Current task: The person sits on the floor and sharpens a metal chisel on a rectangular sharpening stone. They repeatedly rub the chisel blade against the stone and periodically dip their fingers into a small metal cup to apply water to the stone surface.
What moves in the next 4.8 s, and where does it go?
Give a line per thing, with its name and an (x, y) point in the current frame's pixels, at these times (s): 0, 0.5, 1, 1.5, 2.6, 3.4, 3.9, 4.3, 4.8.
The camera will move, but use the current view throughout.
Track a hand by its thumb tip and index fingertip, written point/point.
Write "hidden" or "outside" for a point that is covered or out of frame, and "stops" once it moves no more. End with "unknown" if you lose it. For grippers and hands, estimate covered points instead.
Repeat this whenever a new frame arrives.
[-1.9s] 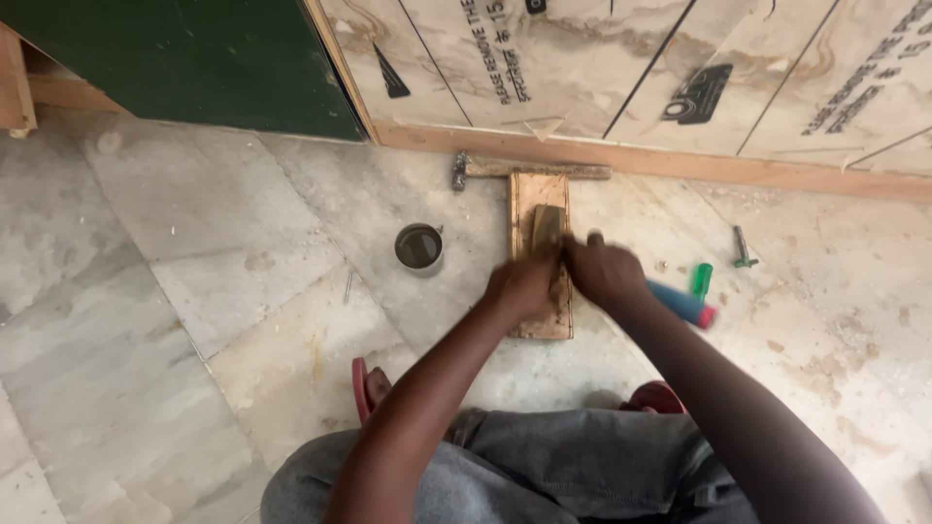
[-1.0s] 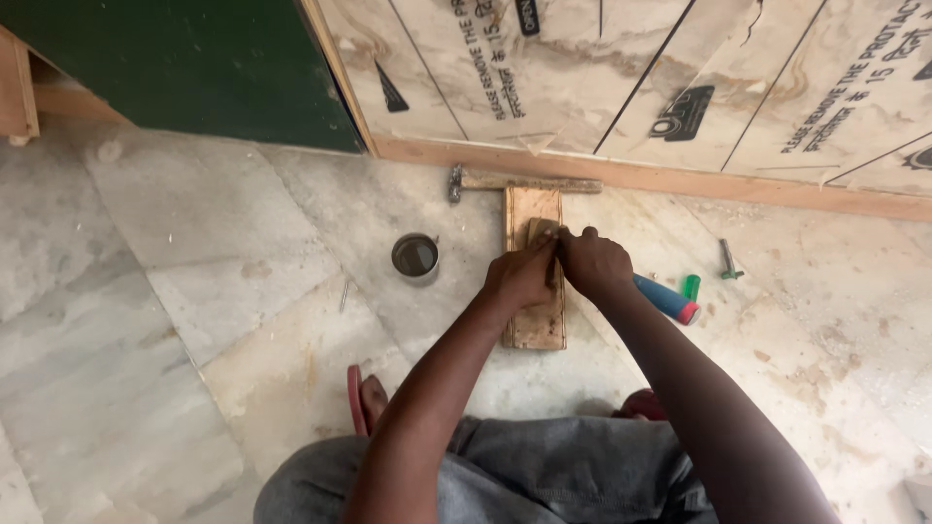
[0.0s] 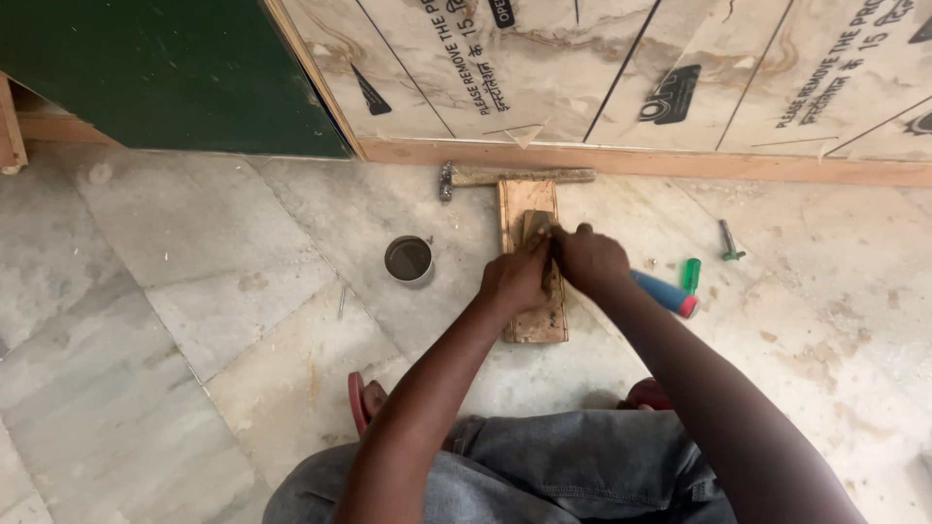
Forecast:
chisel with blue and red handle: (616, 269) (615, 267) (614, 265) (619, 268) (624, 314) (614, 252) (613, 252) (613, 268) (614, 273)
left hand: (548, 291)/(548, 231) (549, 284)/(548, 233) (559, 286)/(552, 243) (552, 289)/(552, 235) (545, 341)/(547, 273) (545, 276)/(547, 225) (542, 281)/(545, 225) (539, 289)/(541, 246) (540, 300)/(543, 247)
right hand: (555, 247)/(556, 233) (561, 244)/(556, 232) (562, 253)/(555, 232) (563, 244)/(558, 231) (560, 294)/(550, 269) (556, 235)/(549, 218) (553, 234)/(547, 220) (553, 250)/(544, 230) (558, 256)/(545, 234)

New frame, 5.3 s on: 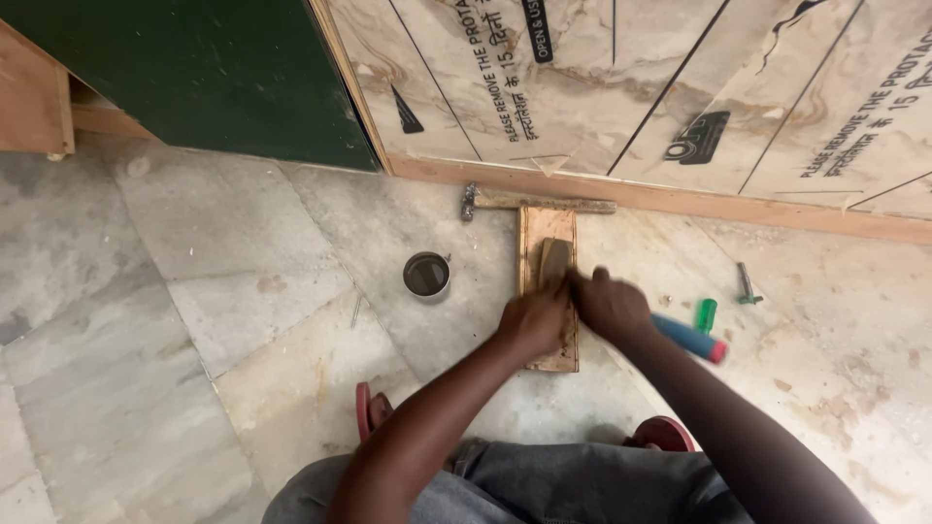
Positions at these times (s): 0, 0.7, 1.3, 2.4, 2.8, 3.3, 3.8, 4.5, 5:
chisel with blue and red handle: (636, 314) (635, 305) (639, 357) (639, 344) (638, 341) (631, 323) (579, 381) (556, 345) (516, 247)
left hand: (559, 332)/(565, 274) (569, 315)/(569, 270) (555, 380)/(560, 313) (562, 350)/(563, 294) (555, 354)/(559, 296) (555, 307)/(540, 256) (542, 347)/(544, 321) (514, 299)/(512, 289) (540, 325)/(521, 314)
right hand: (580, 291)/(570, 273) (583, 283)/(577, 261) (577, 330)/(567, 306) (579, 317)/(566, 294) (574, 313)/(566, 292) (609, 263)/(589, 268) (601, 331)/(561, 339) (545, 321)/(537, 314) (467, 261)/(459, 240)

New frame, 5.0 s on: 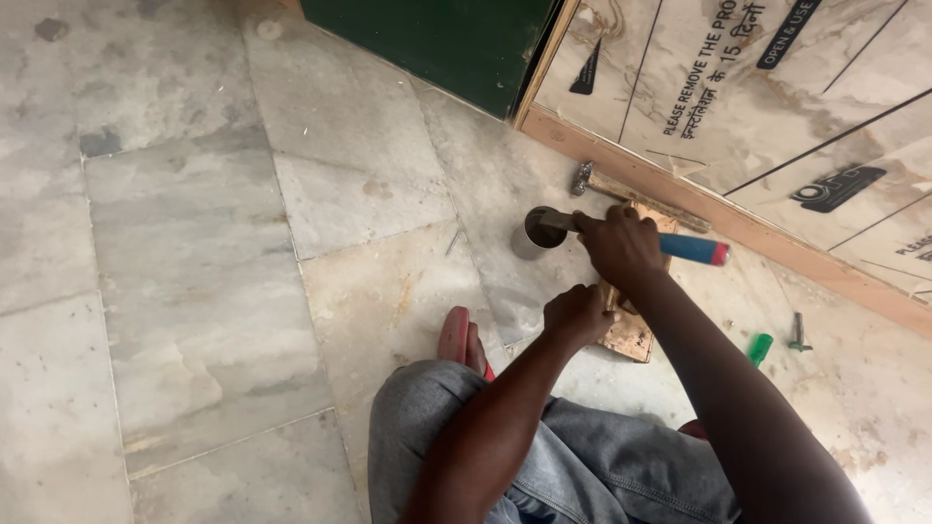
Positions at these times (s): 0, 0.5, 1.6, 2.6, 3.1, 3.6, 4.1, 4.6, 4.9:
chisel with blue and red handle: (633, 237) (611, 243) (774, 327) (739, 341) (730, 331) (733, 327) (730, 317) (727, 313) (720, 356)
left hand: (617, 317)/(593, 304) (617, 311)/(595, 304) (612, 312)/(599, 302) (632, 321)/(636, 293) (646, 338)/(665, 288) (651, 321)/(687, 268) (645, 310)/(663, 267) (642, 315)/(669, 262) (639, 351)/(678, 293)
right hand: (580, 237)/(575, 216) (561, 244)/(558, 231) (729, 310)/(736, 279) (699, 313)/(710, 293) (681, 306)/(679, 288) (685, 297)/(683, 283) (684, 290)/(679, 279) (688, 284)/(680, 270) (676, 320)/(666, 298)

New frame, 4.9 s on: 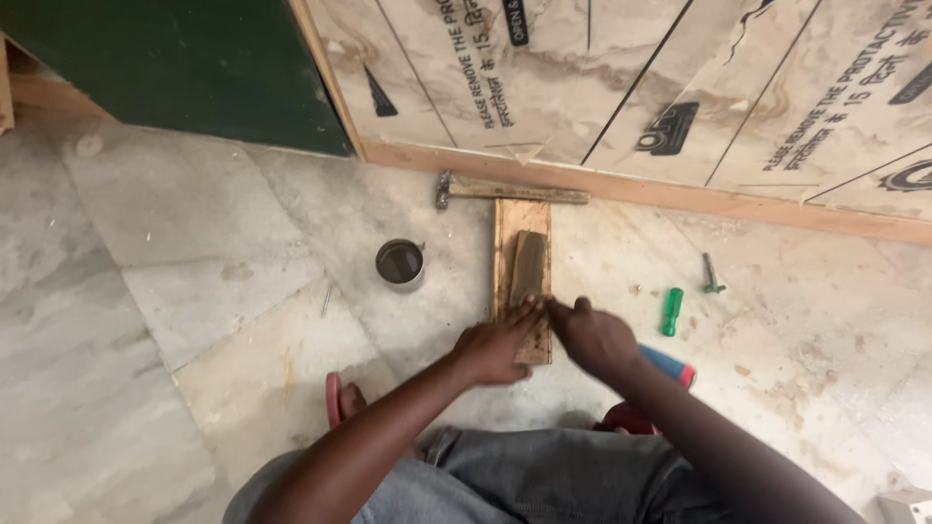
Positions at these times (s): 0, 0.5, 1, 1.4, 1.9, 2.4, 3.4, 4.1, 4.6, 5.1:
chisel with blue and red handle: (610, 341) (610, 341) (611, 343) (603, 307) (606, 299) (605, 308) (610, 318) (608, 311) (606, 309) (585, 291)
left hand: (534, 355)/(551, 287) (532, 356)/(557, 287) (518, 366)/(539, 301) (523, 331)/(539, 264) (522, 318)/(538, 254) (533, 333)/(547, 264) (543, 338)/(549, 273) (542, 336)/(542, 268) (545, 320)/(540, 266) (526, 326)/(531, 251)
right hand: (558, 315)/(547, 292) (560, 317)/(548, 293) (559, 317)/(548, 293) (555, 285)/(550, 267) (557, 276)/(550, 256) (559, 290)/(553, 269) (559, 300)/(553, 280) (560, 295)/(552, 275) (558, 293)/(551, 273) (545, 279)/(544, 270)

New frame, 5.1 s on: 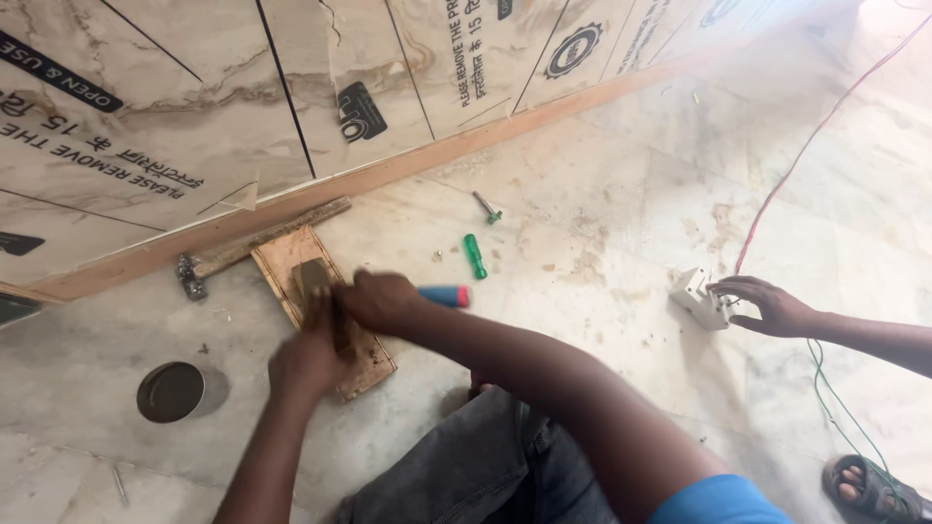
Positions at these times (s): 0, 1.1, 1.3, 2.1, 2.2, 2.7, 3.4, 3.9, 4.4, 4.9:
chisel with blue and red handle: (392, 294) (400, 269) (432, 323) (405, 274) (423, 305) (383, 258) (336, 395) (340, 364) (263, 317) (290, 338)
left hand: (355, 358)/(320, 287) (355, 323)/(327, 268) (376, 379)/(349, 318) (361, 327)/(330, 272) (378, 356)/(347, 303) (341, 311)/(284, 264) (263, 393)/(270, 389) (11, 450)/(34, 433) outside outside
right hand: (348, 305)/(345, 296) (344, 283)/(339, 268) (373, 330)/(357, 310) (346, 284)/(342, 271) (369, 319)/(354, 303) (340, 258)/(338, 242) (344, 349)/(324, 374) (309, 369)/(306, 360) (219, 360)/(219, 346) (244, 367)/(234, 343)

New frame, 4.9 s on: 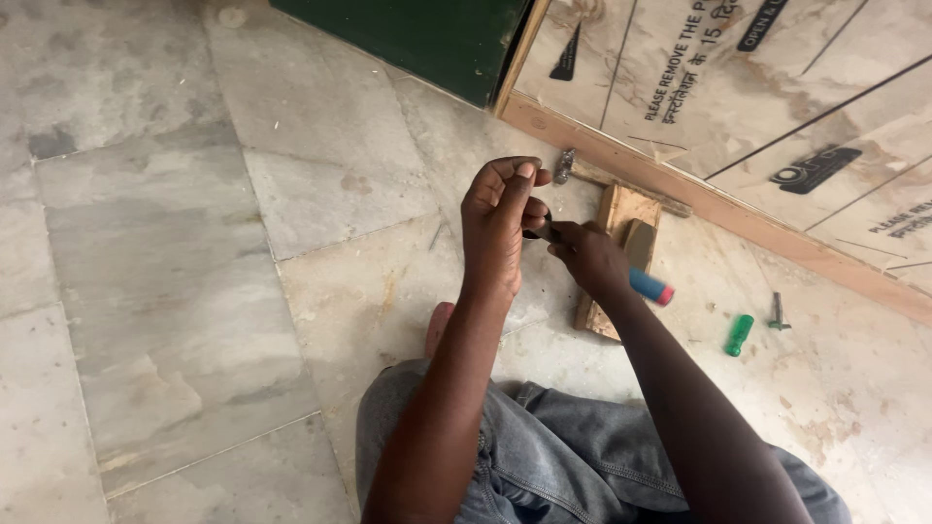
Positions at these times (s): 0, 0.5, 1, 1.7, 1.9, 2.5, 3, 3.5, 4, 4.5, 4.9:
chisel with blue and red handle: (599, 259) (693, 311) (721, 308) (722, 299) (707, 305) (619, 296) (591, 253) (615, 283) (734, 312) (741, 310) (699, 316)
left hand: (527, 168)/(535, 166) (590, 224)/(590, 228) (585, 249)/(576, 252) (584, 254)/(576, 258) (584, 254)/(577, 255) (522, 178)/(523, 175) (527, 177)/(528, 176) (554, 195)/(554, 197) (573, 236)/(568, 238) (565, 243)/(560, 245) (589, 270)/(587, 259)
right hand: (552, 249)/(555, 229) (653, 297)/(669, 263) (683, 291)/(692, 257) (692, 281)/(700, 250) (679, 292)/(680, 259) (597, 288)/(609, 259) (542, 249)/(549, 231) (591, 276)/(598, 248) (694, 297)/(704, 270) (707, 290)/(714, 265) (667, 295)/(680, 271)

